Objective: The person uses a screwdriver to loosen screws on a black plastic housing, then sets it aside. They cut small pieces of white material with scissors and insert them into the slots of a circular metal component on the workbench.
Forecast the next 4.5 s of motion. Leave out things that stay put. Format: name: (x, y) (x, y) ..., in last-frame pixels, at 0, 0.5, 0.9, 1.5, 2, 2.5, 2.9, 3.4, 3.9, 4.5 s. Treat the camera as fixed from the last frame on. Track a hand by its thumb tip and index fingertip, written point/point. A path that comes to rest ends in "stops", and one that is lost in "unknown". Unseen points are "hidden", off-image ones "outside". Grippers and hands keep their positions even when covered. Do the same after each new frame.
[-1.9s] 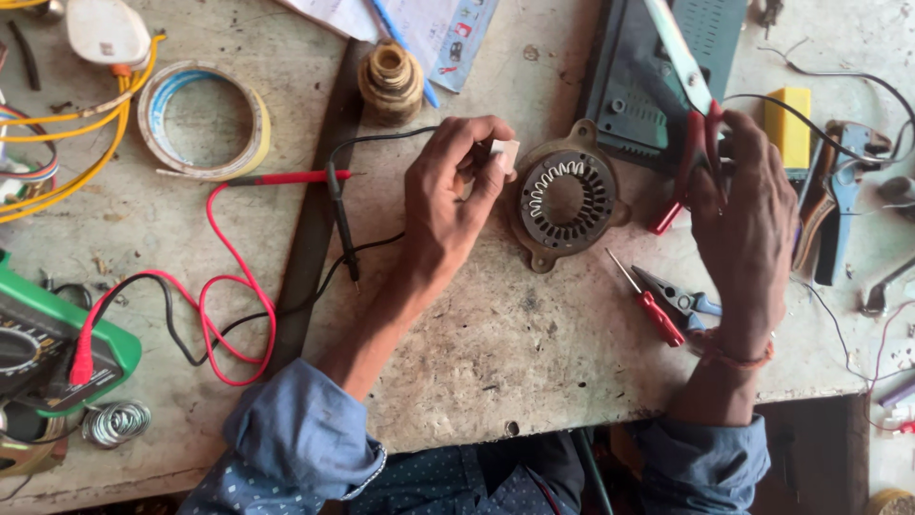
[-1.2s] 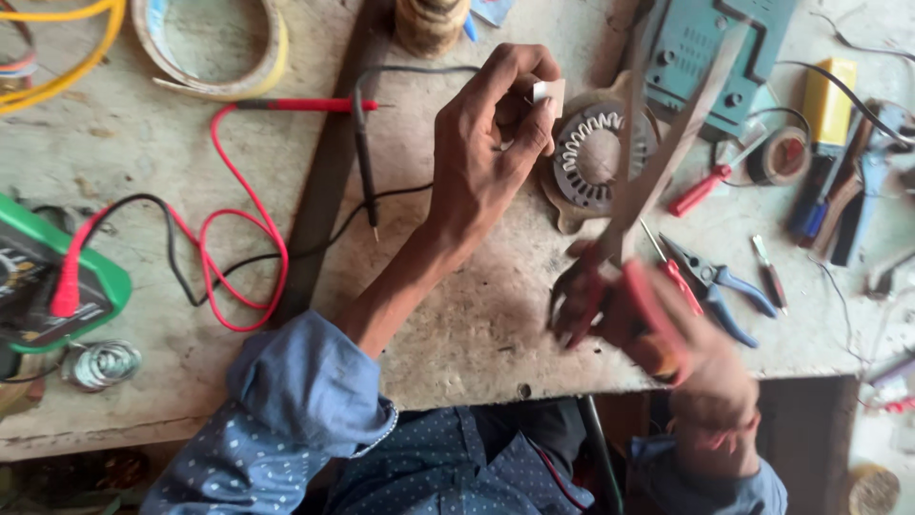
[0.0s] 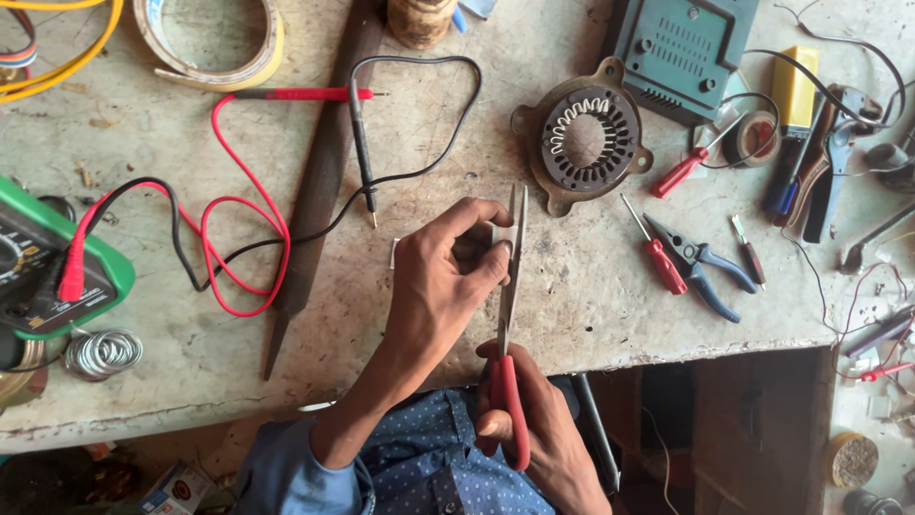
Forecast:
red-handled scissors: (505, 332) (505, 330) (505, 331) (525, 353) (516, 346) (530, 340) (520, 347) (515, 338) (516, 344) (530, 354)
small white insulation paper piece: (503, 237) (500, 237) (496, 238) (497, 247) (510, 251) (515, 251) (517, 261) (515, 268) (521, 277) (528, 282)
left hand: (507, 248)/(507, 226) (503, 246)/(504, 229) (504, 246)/(501, 230) (508, 251)/(504, 234) (518, 260)/(516, 237) (523, 258)/(518, 237) (522, 264)/(520, 247) (519, 266)/(514, 259) (522, 274)/(521, 272) (533, 273)/(534, 271)
right hand: (479, 428)/(478, 360) (464, 411)/(483, 361) (461, 406)/(484, 363) (494, 455)/(488, 357) (472, 446)/(490, 363) (484, 441)/(492, 361) (490, 451)/(485, 366) (477, 441)/(491, 355) (460, 439)/(491, 363) (477, 426)/(496, 369)

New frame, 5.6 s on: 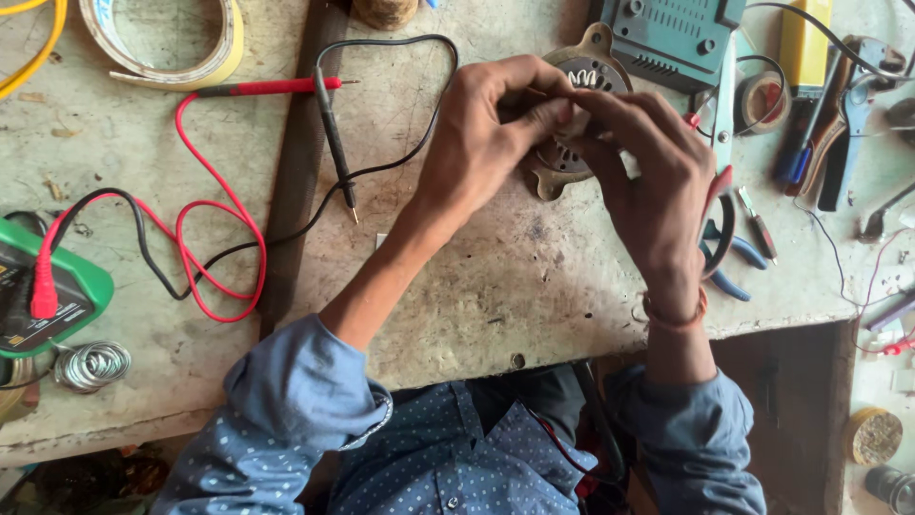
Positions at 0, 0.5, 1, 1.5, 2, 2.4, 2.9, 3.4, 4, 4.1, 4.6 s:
small white insulation paper piece: (575, 117) (573, 82) (600, 81) (594, 93) (558, 110) (536, 121) (535, 123) (531, 121) (532, 121) (531, 121) (539, 139)
circular slotted metal motor stator: (575, 112) (575, 112) (575, 112) (559, 96) (506, 100) (490, 143) (491, 142) (495, 143) stops
left hand: (572, 106)/(577, 100) (566, 76)/(562, 74) (564, 66)/(552, 39) (561, 73)/(537, 30) (530, 39)/(522, 33) (504, 37)/(509, 72) (487, 30)/(513, 69) (479, 28)/(536, 48) (495, 26)/(539, 64) (493, 27)/(536, 67) (495, 26)/(530, 70)
right hand: (568, 136)/(579, 92) (578, 86)/(579, 72) (610, 92)/(618, 76) (604, 99)/(614, 86) (570, 114)/(579, 102) (550, 124)/(556, 109) (548, 134)/(537, 113) (554, 146)/(530, 117) (552, 141)/(531, 117) (545, 143)/(534, 120) (542, 153)/(553, 129)

